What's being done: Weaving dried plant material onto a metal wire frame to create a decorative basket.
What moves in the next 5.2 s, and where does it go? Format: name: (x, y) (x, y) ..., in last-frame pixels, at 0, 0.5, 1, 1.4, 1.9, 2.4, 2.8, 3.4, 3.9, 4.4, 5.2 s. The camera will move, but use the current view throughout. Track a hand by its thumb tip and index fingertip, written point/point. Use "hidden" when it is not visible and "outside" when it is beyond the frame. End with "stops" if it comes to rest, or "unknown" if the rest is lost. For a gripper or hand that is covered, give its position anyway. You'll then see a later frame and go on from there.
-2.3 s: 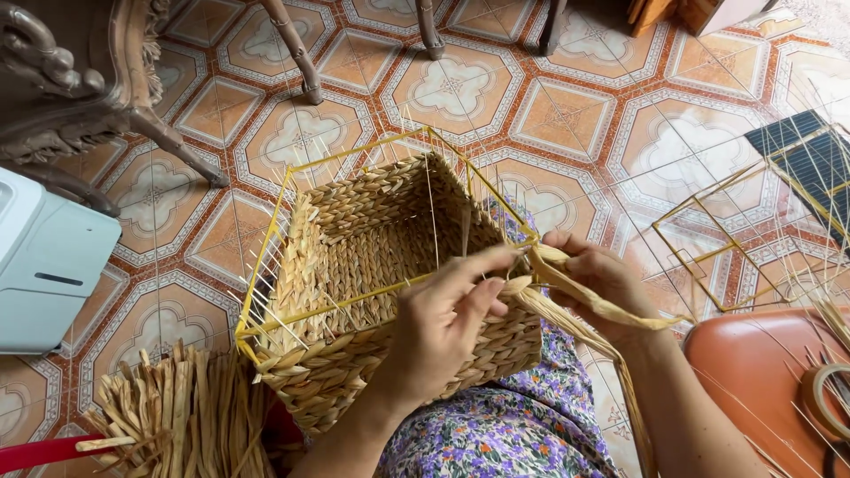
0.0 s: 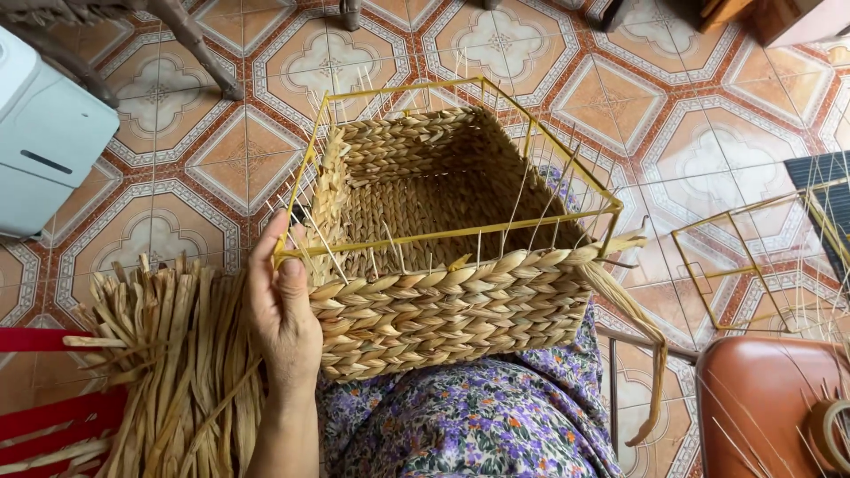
woven basket on yellow wire frame: (445, 239) (439, 247) (415, 252) (415, 252) (415, 252) (414, 243) (413, 244) (413, 249) (421, 243) (430, 240) (430, 240)
black-handled metal scissors: hidden hidden hidden (547, 323) (500, 320) (531, 300) (502, 294) (521, 304) (474, 285) (569, 300) (556, 359)
left hand: (287, 263)/(280, 224) (291, 267)/(278, 225) (401, 363)/(409, 333) (564, 417)/(561, 381) (507, 407)/(500, 355) (417, 266)/(407, 251) (416, 261)/(402, 262) (385, 240)/(357, 216) (391, 250)/(377, 247) (425, 237)/(412, 212) (434, 201)/(425, 187)

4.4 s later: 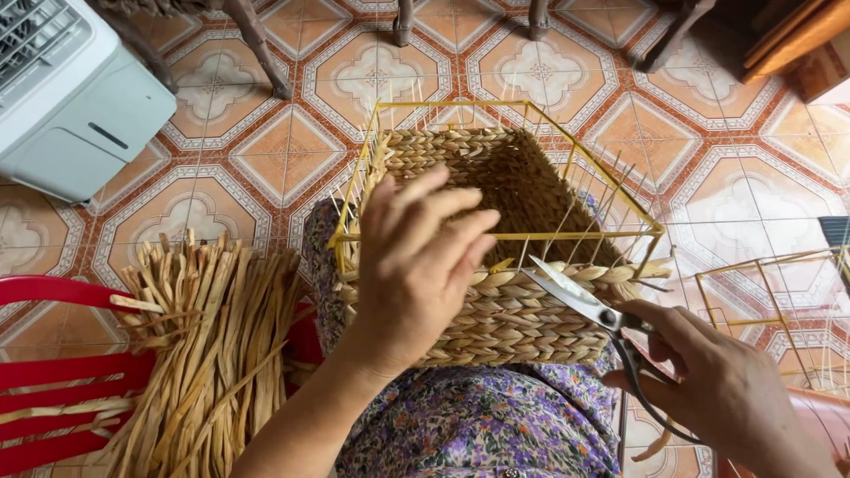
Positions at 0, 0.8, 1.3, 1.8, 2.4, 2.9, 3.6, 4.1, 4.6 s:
black-handled metal scissors: (611, 321) (598, 377) (625, 312) (640, 324) (518, 361) (462, 358) (515, 365) (500, 356) (498, 351)
left hand: (492, 240)/(485, 214) (502, 207)/(496, 193) (586, 248)/(566, 242) (474, 198)/(461, 169) (434, 292)/(442, 275) (419, 289)/(432, 270) (446, 290)/(451, 271) (494, 279)/(496, 264) (486, 278)/(485, 268)
right hand: (605, 379)/(619, 303) (625, 409)/(617, 352) (616, 368)/(641, 296) (616, 355)/(636, 303) (550, 371)/(512, 323) (501, 366)/(464, 321) (534, 368)/(518, 327) (540, 353)/(513, 319) (524, 353)/(511, 318)

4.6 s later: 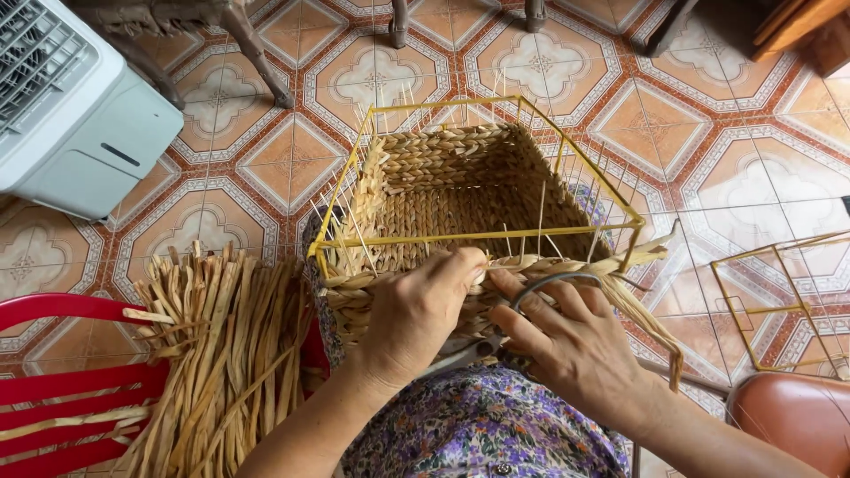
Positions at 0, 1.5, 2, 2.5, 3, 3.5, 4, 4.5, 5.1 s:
black-handled metal scissors: (489, 345) (493, 357) (240, 429) (298, 418) (305, 388) (382, 418) (452, 388) (470, 395) outside
single dried water hyacinth strand: hidden hidden (70, 305) (57, 351) (37, 420) (356, 356) (440, 369) (473, 372) (463, 348)
left hand: (474, 273)/(472, 262) (265, 352)/(256, 341) (38, 293)/(44, 292) unknown
right hand: (516, 346)/(499, 312) (614, 355)/(624, 318) (516, 404)/(515, 339) (403, 428)/(380, 376) (375, 391)/(364, 377) (455, 416)/(456, 323) (461, 404)/(471, 313) (493, 400)/(485, 337) outside

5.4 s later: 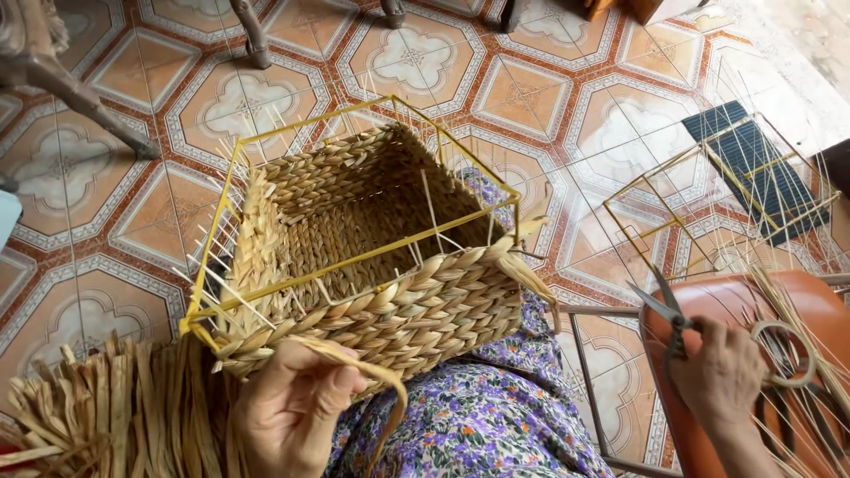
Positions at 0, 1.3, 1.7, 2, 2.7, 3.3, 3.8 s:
single dried water hyacinth strand: (372, 369) (454, 366) (454, 359) (460, 369) (259, 364) (336, 313) (336, 284)
left hand: (347, 367)/(347, 363) (432, 327)/(444, 327) (431, 326)/(441, 323) (429, 328)/(440, 325) (225, 377)/(227, 362) outside (313, 362)/(338, 347)

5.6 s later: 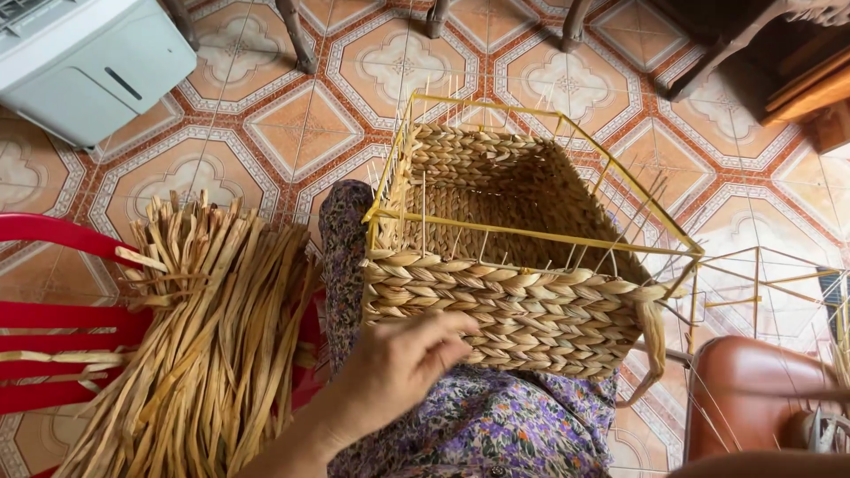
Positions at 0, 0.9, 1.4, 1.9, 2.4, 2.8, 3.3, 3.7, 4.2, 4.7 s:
woven basket on yellow wire frame: (511, 246) (500, 240) (507, 246) (509, 250) (499, 245) (498, 236) (491, 240) (495, 237) stops
single dried water hyacinth strand: hidden (495, 270) (493, 281) (489, 334) (559, 281) (501, 333) (517, 309) (502, 174) (496, 201) (500, 223)
left hand: (472, 350)/(471, 337) (461, 267)/(455, 269) (472, 294)/(468, 284) (492, 273)/(485, 269) (486, 288)/(482, 273) (480, 286)/(481, 269) (479, 285)/(476, 270) (471, 288)/(472, 271) (462, 306)/(488, 284) (463, 303)/(487, 287)
right hand: (794, 368)/(784, 332) (511, 284)/(517, 267) (511, 299)/(514, 285) (507, 383)/(508, 359) (648, 280)/(650, 254) (525, 332)/(529, 310) (543, 236)/(525, 218) (517, 117)/(513, 128) (490, 212)/(486, 222) (478, 245)/(483, 252)

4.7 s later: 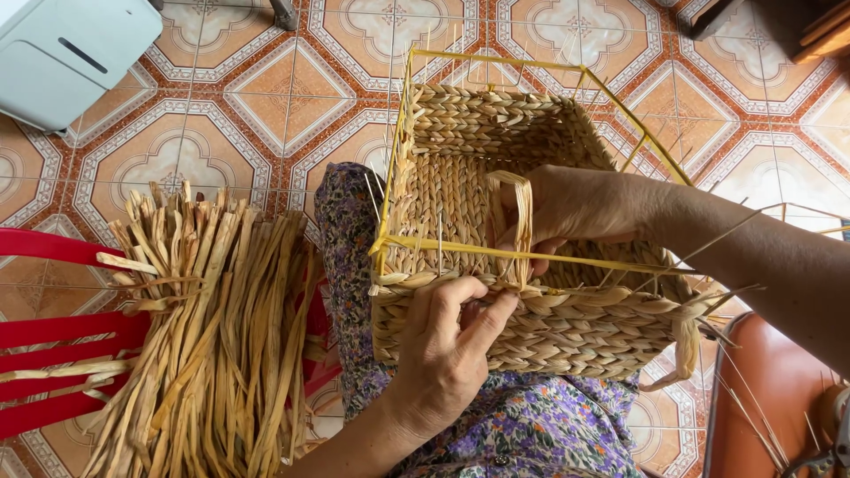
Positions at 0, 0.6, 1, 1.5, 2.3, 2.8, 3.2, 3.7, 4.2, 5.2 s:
woven basket on yellow wire frame: (518, 232) (522, 237) (538, 248) (541, 245) (537, 246) (538, 252) (539, 249) (537, 246) (536, 247) (532, 238)
single dried water hyacinth strand: (521, 219) (497, 296) (509, 293) (492, 342) (528, 322) (485, 380) (588, 149) (547, 304) (518, 314) (521, 184)
left hand: (480, 311)/(509, 294) (479, 397)/(462, 392) (504, 350)/(506, 366) (488, 380)/(494, 381) (493, 345)/(497, 339) (508, 300)/(497, 293) (508, 276)/(497, 276) (511, 278)/(494, 278) (501, 276)/(488, 279) (497, 300)/(509, 285)
right hand: (497, 246)/(500, 251) (754, 265)/(722, 226) (537, 301)/(545, 274) (539, 290)/(546, 277) (511, 353)/(512, 335) (476, 411)/(469, 390) (590, 178)/(618, 116) (576, 309)/(563, 281) (532, 288)/(534, 262) (536, 174)/(528, 188)

